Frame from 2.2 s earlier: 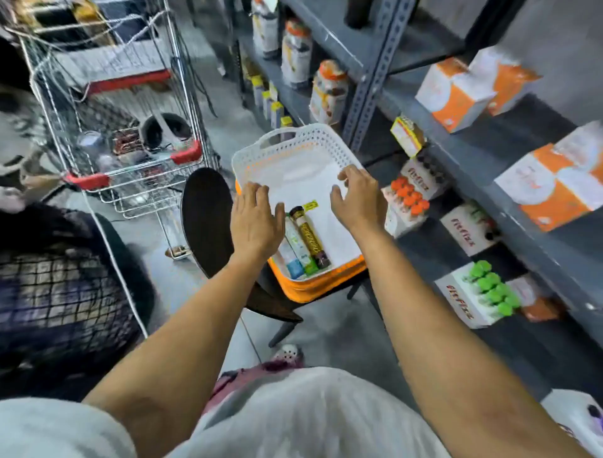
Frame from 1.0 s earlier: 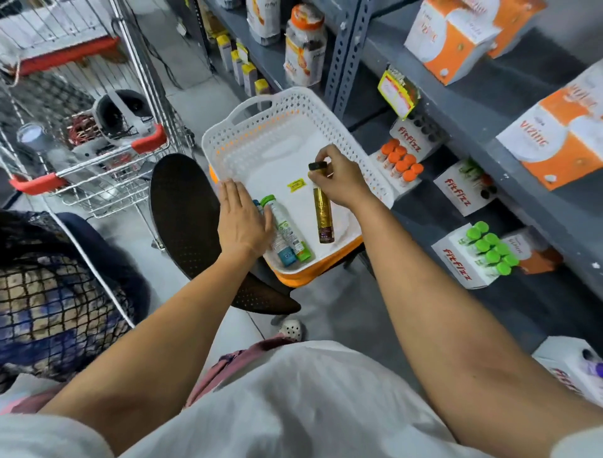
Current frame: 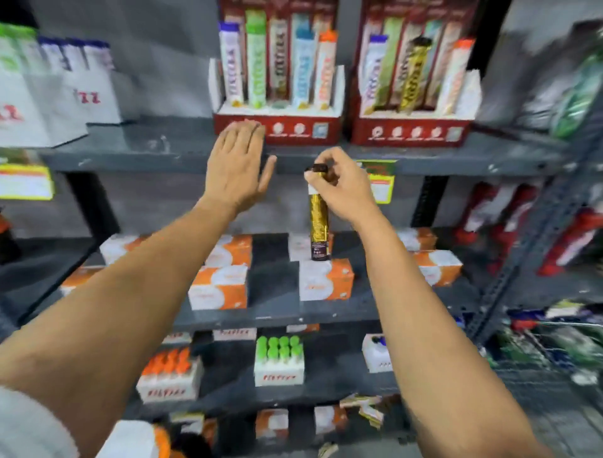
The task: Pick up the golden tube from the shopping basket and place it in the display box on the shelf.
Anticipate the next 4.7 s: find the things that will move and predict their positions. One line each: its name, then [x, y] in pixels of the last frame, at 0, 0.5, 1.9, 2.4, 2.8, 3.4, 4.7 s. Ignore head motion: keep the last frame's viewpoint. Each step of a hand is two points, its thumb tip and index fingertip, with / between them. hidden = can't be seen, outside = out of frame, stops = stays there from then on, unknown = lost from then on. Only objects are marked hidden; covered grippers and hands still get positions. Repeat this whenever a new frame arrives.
golden tube with black cap: [318, 213] [382, 151] [297, 67] [293, 55] [285, 65] [285, 66] [277, 77]
left hand: [269, 155]/[255, 130] [317, 140]/[303, 143] [273, 142]/[250, 145] [272, 142]/[251, 145] [272, 143]/[252, 145] [272, 144]/[252, 145] [256, 150]/[244, 150]
right hand: [308, 173]/[316, 168] [377, 108]/[387, 101] [313, 20]/[304, 18] [302, 6]/[292, 6] [281, 17]/outside [270, 17]/[267, 3] [263, 24]/[274, 33]

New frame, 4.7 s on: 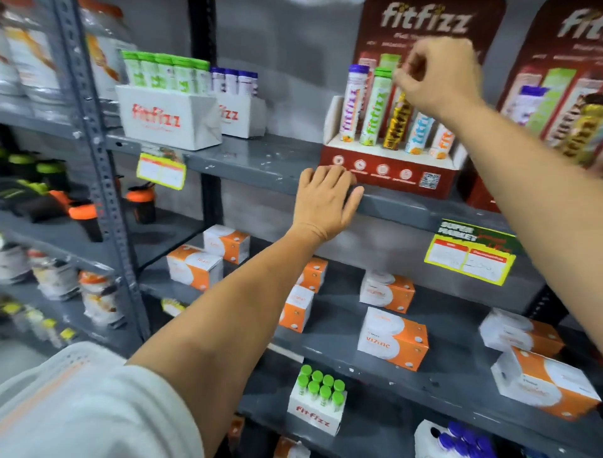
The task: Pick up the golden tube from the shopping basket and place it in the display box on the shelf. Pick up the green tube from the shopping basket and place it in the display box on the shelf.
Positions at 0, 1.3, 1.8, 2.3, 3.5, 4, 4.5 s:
green and white tube: hidden outside outside [100, 455] [462, 232] [531, 197] [588, 121]
left hand: [355, 186]/[344, 183] outside outside outside [389, 191]/[376, 184] [483, 191]/[460, 187] [484, 197]/[457, 194]
right hand: [400, 67]/[409, 76] outside outside [78, 422]/[88, 411] [466, 187]/[481, 179] [539, 148]/[559, 137] outside

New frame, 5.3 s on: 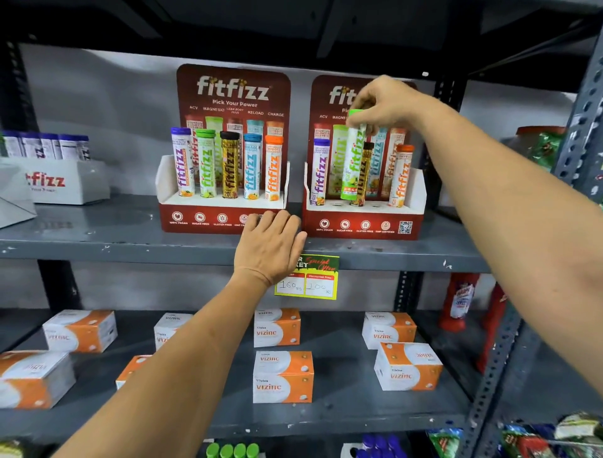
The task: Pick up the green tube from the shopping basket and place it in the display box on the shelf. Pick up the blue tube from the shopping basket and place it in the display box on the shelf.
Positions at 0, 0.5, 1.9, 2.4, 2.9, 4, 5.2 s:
green and white tube: [353, 156] [339, 165] hidden hidden hidden hidden [342, 173]
blue and white tube: outside outside outside outside outside outside [382, 231]
left hand: [300, 228]/[288, 229] [300, 229]/[287, 229] [118, 309]/[107, 294] outside outside outside [301, 238]/[285, 242]
right hand: [349, 123]/[353, 119] [337, 140]/[344, 128] [202, 222]/[222, 223] outside outside outside [385, 198]/[372, 184]

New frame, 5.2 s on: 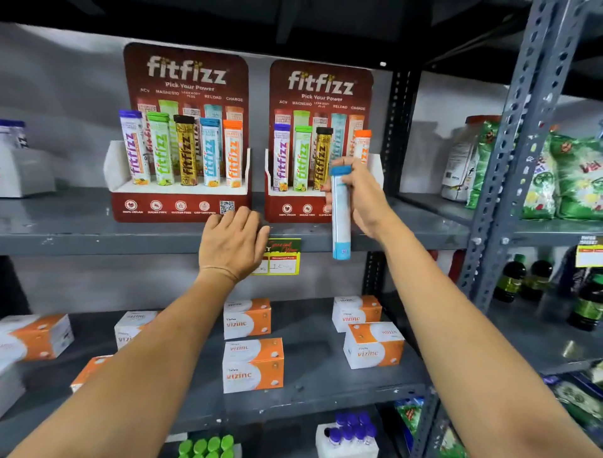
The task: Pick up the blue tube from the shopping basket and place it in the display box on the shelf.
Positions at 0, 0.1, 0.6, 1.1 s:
blue and white tube: [341, 212] [346, 191] [351, 143] [345, 152]
right hand: [343, 181]/[330, 167] [351, 159]/[336, 146] [342, 113]/[352, 103] [333, 124]/[352, 109]

